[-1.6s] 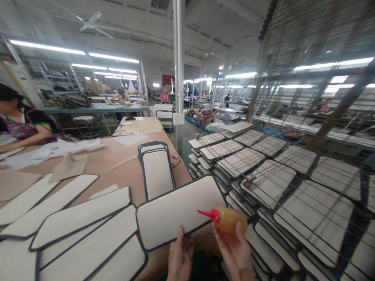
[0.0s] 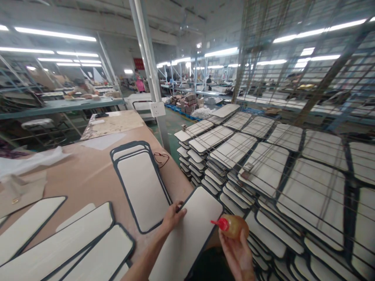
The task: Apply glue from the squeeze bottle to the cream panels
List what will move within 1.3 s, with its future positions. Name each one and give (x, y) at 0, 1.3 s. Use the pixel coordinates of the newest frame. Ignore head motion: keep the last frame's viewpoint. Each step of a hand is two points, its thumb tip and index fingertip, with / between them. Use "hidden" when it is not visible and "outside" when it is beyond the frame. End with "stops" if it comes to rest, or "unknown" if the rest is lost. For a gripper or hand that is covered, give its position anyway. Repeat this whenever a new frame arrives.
amber glue squeeze bottle with red nozzle: (234, 228) (290, 233)
cream panel with dark border: (186, 238) outside
left hand: (185, 209)/(186, 206) (140, 266)/(164, 245)
right hand: (244, 228)/(234, 222) (316, 256)/(289, 194)

